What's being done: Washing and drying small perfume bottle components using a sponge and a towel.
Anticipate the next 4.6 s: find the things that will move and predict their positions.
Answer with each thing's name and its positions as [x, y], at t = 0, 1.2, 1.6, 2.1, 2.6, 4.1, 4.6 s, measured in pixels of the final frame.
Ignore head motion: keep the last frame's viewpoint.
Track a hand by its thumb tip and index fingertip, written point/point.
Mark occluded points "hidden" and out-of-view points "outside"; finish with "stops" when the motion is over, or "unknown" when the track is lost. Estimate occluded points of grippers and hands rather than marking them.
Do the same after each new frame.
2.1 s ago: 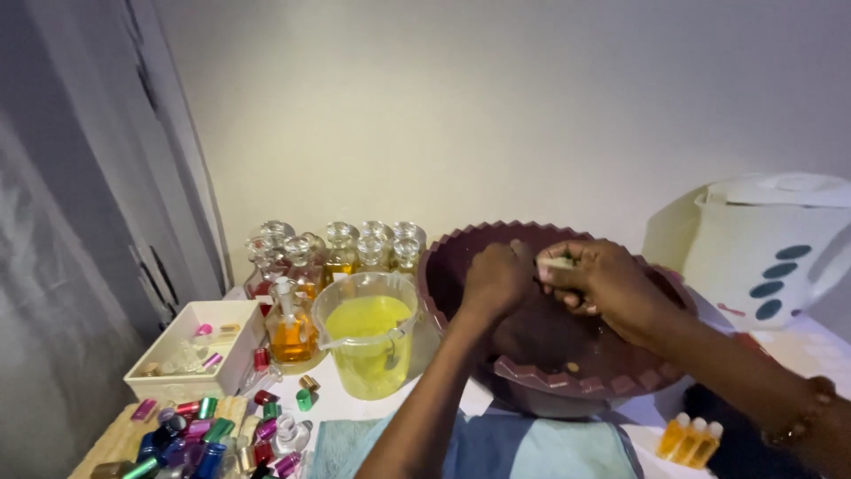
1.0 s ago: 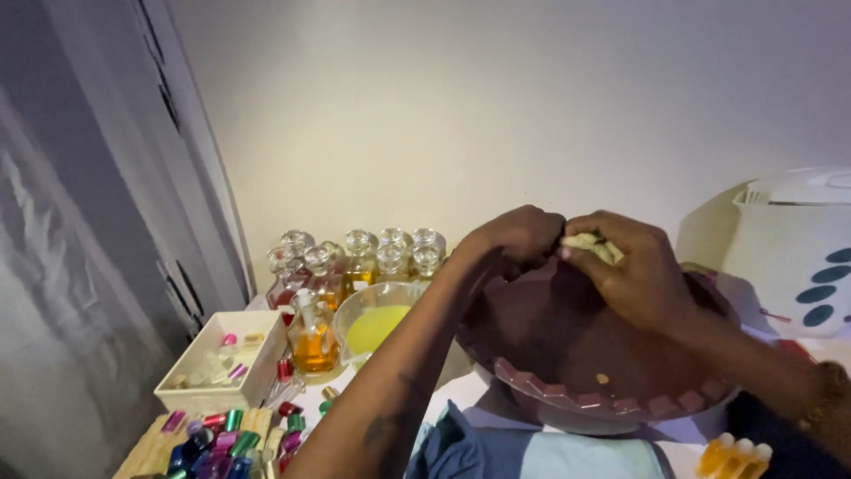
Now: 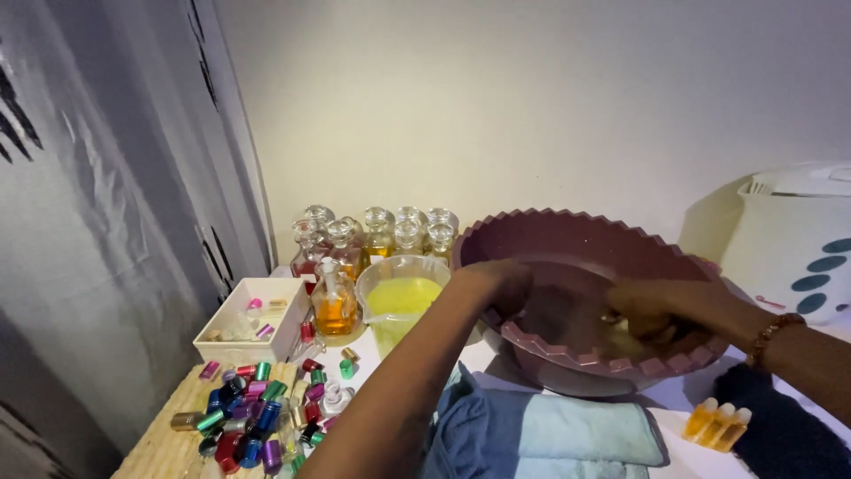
yellow and green sponge: [620, 333] [541, 233] [545, 238] [582, 339] [594, 247] [571, 241] [583, 246]
small green metallic cap: hidden hidden hidden [543, 251] [547, 246] hidden [560, 255]
left hand: [524, 289]/[516, 268] [551, 227]/[557, 233] [535, 239]/[531, 245] [541, 263]/[539, 258] [547, 256]/[544, 255] [557, 244]/[562, 242] [566, 257]/[554, 254]
right hand: [609, 342]/[601, 325] [554, 237]/[548, 233] [560, 236]/[555, 241] [605, 367]/[602, 360] [587, 234]/[593, 253] [567, 237]/[560, 238] [573, 239]/[575, 241]

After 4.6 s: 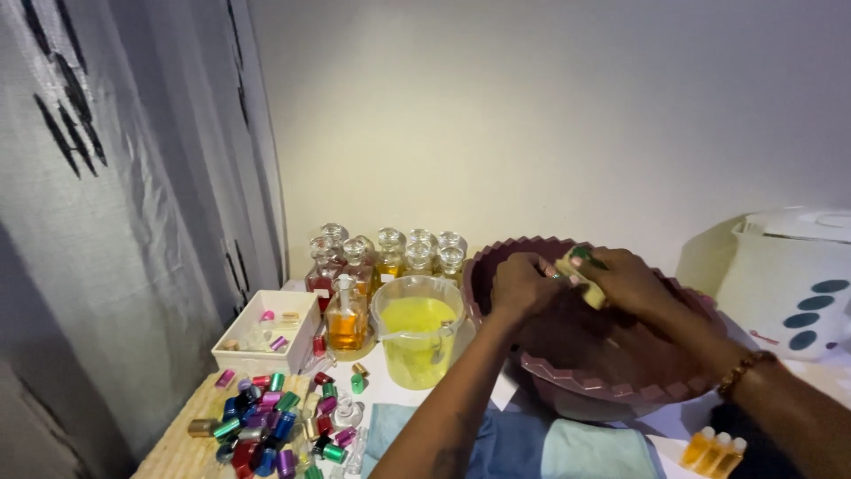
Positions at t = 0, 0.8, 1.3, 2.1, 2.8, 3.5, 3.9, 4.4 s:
yellow and green sponge: [582, 273] [564, 280] [593, 285] [583, 277] [580, 278] [577, 317] [561, 269] [559, 254]
small green metallic cap: [561, 281] hidden hidden hidden hidden [541, 270] hidden hidden
left hand: [567, 283]/[556, 280] [542, 268]/[548, 268] [573, 280]/[578, 275] [570, 277]/[579, 265] [570, 274]/[570, 273] [524, 235]/[529, 270] [548, 224]/[541, 258] [561, 270]/[571, 267]
right hand: [574, 267]/[575, 268] [565, 257]/[562, 247] [592, 267]/[591, 255] [575, 245]/[571, 256] [566, 249]/[563, 263] [570, 294]/[578, 308] [546, 263]/[553, 281] [563, 242]/[560, 272]

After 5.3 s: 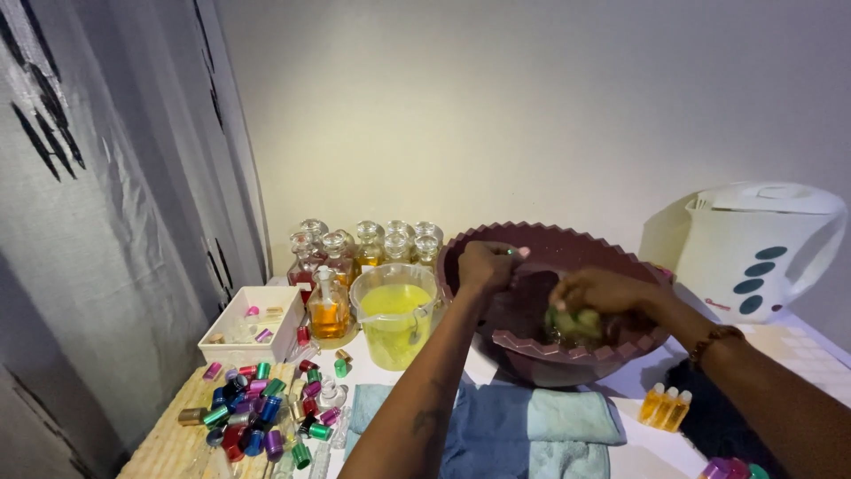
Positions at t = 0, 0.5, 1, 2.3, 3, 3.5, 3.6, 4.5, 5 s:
yellow and green sponge: [576, 322] [548, 252] [544, 260] [476, 342] stops
small green metallic cap: [511, 251] [521, 236] [529, 262] [486, 372] [487, 373] [488, 374] [485, 374] [456, 383] [439, 388]
left hand: [520, 257]/[523, 259] [540, 245]/[512, 214] [533, 265]/[521, 241] [493, 388]/[489, 366] [465, 414]/[453, 396] [457, 418]/[447, 399] [457, 418]/[445, 402] [465, 418]/[469, 399] [451, 408]/[438, 387]
right hand: [567, 310]/[557, 305] [537, 238]/[528, 235] [541, 252]/[547, 266] [489, 433]/[493, 431] [496, 409]/[495, 412] [498, 405]/[485, 401] [491, 406]/[483, 414] [470, 410]/[477, 403] outside

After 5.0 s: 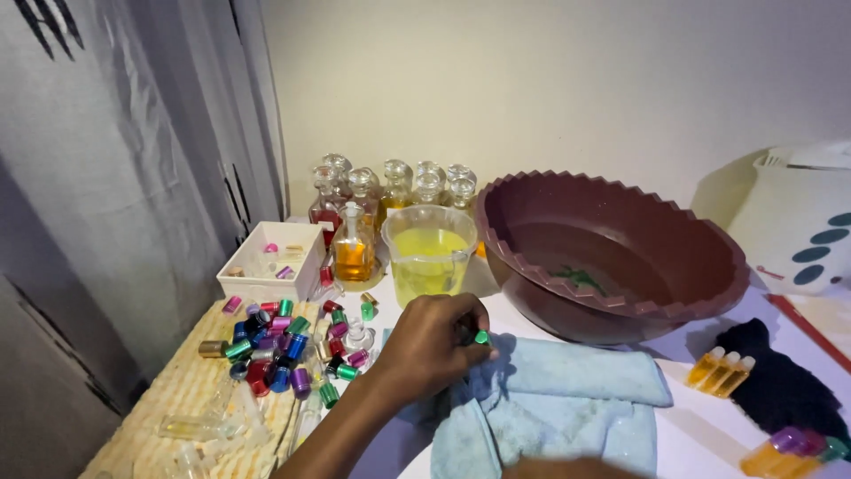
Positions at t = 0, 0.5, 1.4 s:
small green metallic cap: [481, 338] [466, 312] [489, 335]
left hand: [494, 360]/[481, 337] [491, 324]/[462, 309] [508, 341]/[509, 339]
right hand: [541, 471]/[497, 475] [547, 337]/[509, 360] [513, 370]/[518, 356]

